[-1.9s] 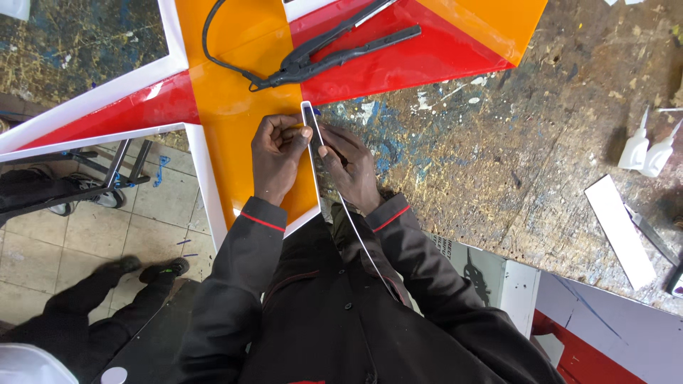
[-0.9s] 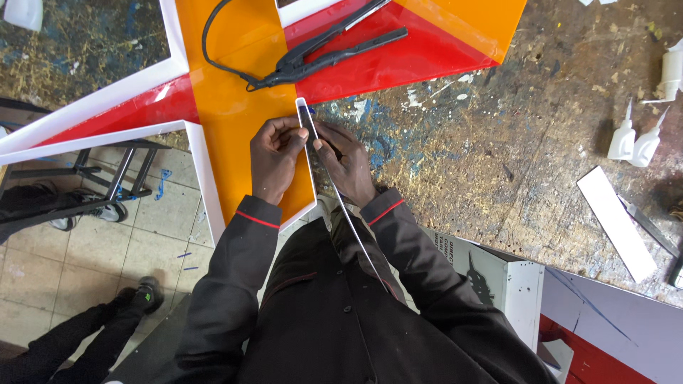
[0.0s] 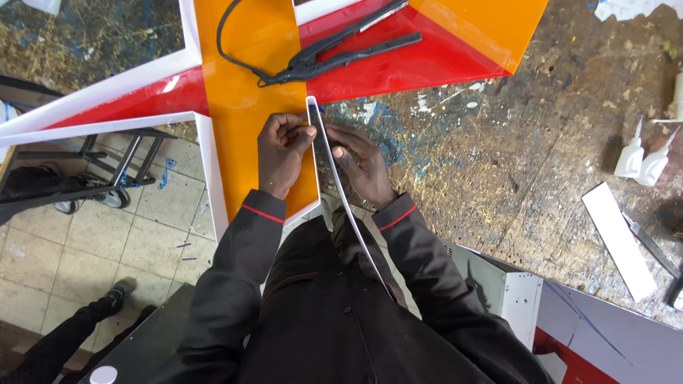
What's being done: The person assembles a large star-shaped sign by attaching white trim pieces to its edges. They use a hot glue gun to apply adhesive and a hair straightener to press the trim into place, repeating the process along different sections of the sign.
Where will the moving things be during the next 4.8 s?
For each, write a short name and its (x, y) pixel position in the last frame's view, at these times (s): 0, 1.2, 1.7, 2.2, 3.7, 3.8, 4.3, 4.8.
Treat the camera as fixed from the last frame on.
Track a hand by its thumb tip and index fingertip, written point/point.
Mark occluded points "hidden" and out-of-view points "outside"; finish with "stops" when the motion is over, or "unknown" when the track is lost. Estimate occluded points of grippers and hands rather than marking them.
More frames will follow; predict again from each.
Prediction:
black hair straightener: (331, 53) (331, 53) (331, 53) (331, 53) (336, 47) (324, 32) (375, 42) (337, 76)
long white trim strip: (345, 201) (347, 211) (345, 216) (350, 220) (349, 221) (347, 215) (340, 204) (338, 201)
right hand: (336, 145)/(327, 125) (339, 144)/(327, 134) (338, 149)/(329, 139) (340, 167)/(334, 154) (334, 55)/(310, 31) (321, 48)/(304, 15) (346, 69)/(370, 1) (304, 109)/(306, 75)

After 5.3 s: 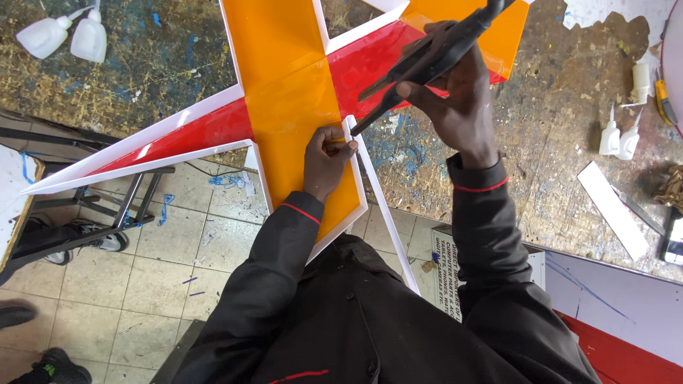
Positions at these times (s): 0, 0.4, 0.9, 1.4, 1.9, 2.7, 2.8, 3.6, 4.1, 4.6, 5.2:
black hair straightener: (425, 66) (390, 70) (371, 88) (382, 92) (385, 99) (391, 87) (391, 85) (384, 91) (385, 93) (387, 89) (384, 94)
long white trim strip: (382, 203) (382, 201) (381, 202) (383, 201) (384, 207) (385, 212) (385, 212) (379, 197) (377, 193) (387, 215) (388, 219)
left hand: (353, 143)/(344, 134) (353, 142)/(327, 127) (355, 138)/(324, 125) (356, 140)/(328, 111) (356, 144)/(332, 111) (356, 140)/(335, 116) (356, 140)/(336, 115) (361, 139)/(339, 114) (359, 139)/(339, 115) (358, 140)/(339, 116) (357, 142)/(342, 120)
right hand: (397, 88)/(427, 38) (356, 89)/(395, 61) (346, 108)/(377, 64) (352, 111)/(360, 106) (362, 128)/(388, 76) (372, 112)/(398, 63) (369, 110)/(398, 62) (362, 112)/(390, 70) (362, 116)/(388, 69) (365, 112)/(388, 65) (363, 115)/(386, 70)

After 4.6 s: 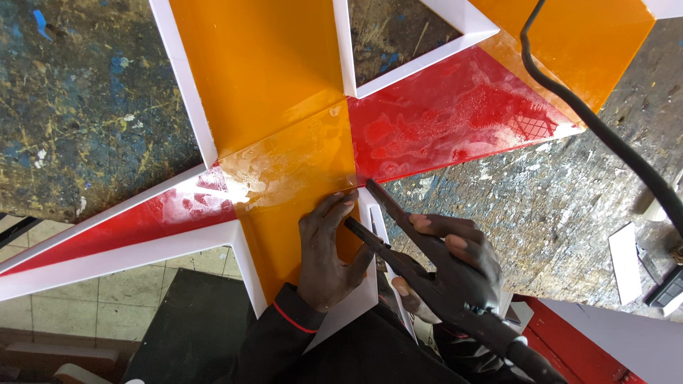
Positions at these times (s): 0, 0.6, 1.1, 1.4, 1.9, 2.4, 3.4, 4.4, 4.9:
black hair straightener: (443, 277) (436, 278) (438, 261) (429, 240) (414, 211) (394, 185) (522, 135) (485, 112) (485, 112)
long white trim strip: (391, 272) (390, 275) (392, 260) (391, 259) (386, 235) (380, 236) (373, 235) (373, 277) (373, 277)
left hand: (374, 240)/(353, 205) (373, 242)/(355, 204) (369, 240)/(355, 202) (375, 240)/(351, 201) (373, 231)/(350, 195) (381, 242)/(353, 200) (380, 247)/(355, 211) (511, 257)/(508, 198) (605, 252)/(636, 230)
right hand: (400, 282)/(452, 240) (396, 284)/(446, 245) (391, 275)/(434, 235) (384, 267)/(410, 239) (381, 280)/(440, 246) (379, 272)/(435, 233) (625, 193)/(602, 167) (565, 251)/(575, 247) (623, 232)/(658, 222)

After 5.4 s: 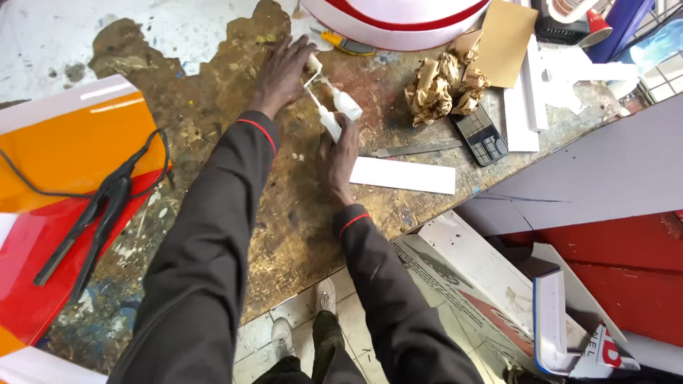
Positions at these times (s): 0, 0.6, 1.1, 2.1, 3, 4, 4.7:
long white trim strip: outside outside outside (201, 374) (201, 381) outside (201, 372)
white glue bottle with thin nozzle: (331, 124) (379, 131) (145, 283) outside outside outside outside
small white spray bottle with swivel tube: (311, 62) (66, 207) outside outside outside outside outside
left hand: (294, 81)/(313, 47) (91, 220)/(80, 196) outside outside outside outside outside
right hand: (327, 127)/(335, 115) (386, 142)/(374, 134) (147, 303)/(133, 277) outside outside outside outside/(8, 380)

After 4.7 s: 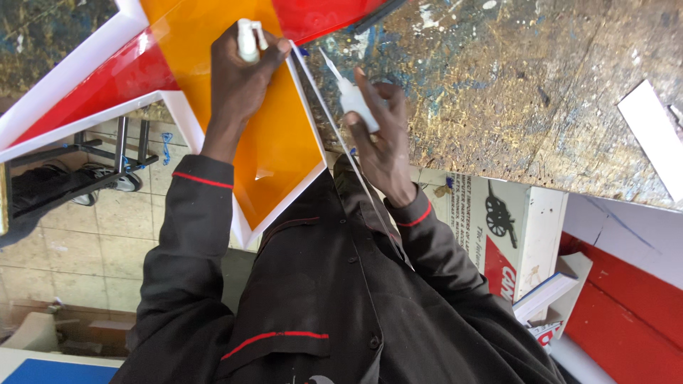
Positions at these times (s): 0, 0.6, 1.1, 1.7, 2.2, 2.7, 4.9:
long white trim strip: (352, 165) (320, 101) (322, 88) (324, 93) (326, 98) (329, 102) hidden
white glue bottle with thin nozzle: (357, 107) (290, 144) (285, 131) (285, 134) (273, 99) (296, 144) (360, 131)
left hand: (287, 39)/(271, 49) (281, 43)/(259, 53) (285, 42)/(261, 42) (284, 42)/(261, 44) (285, 41)/(259, 40) (284, 41)/(264, 37) unknown
right hand: (350, 117)/(362, 78) (295, 144)/(284, 147) (294, 133)/(276, 135) (296, 138)/(277, 136) (289, 116)/(262, 104) (306, 151)/(285, 146) (339, 145)/(362, 125)

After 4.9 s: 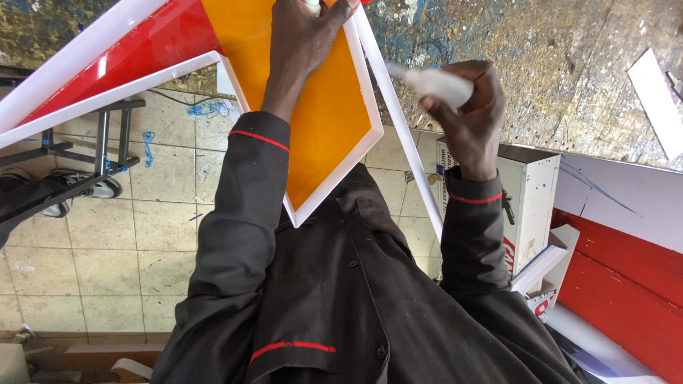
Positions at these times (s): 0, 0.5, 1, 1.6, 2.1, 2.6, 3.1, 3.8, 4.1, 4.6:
long white trim strip: hidden (421, 178) (412, 154) (405, 128) (405, 134) hidden hidden (389, 93) stops
white glue bottle with thin nozzle: (440, 86) (357, 103) (382, 73) (490, 18) stops
small white spray bottle with swivel tube: hidden hidden (315, 4) outside outside outside outside (388, 152) (385, 161) (382, 154)
right hand: (423, 100)/(446, 78) (356, 115)/(356, 92) (361, 84)/(373, 70) (478, 25)/(499, 10) (361, 12)/(352, 1) outside outside (371, 150)/(393, 162) (370, 158)/(386, 163) (366, 149)/(387, 160)

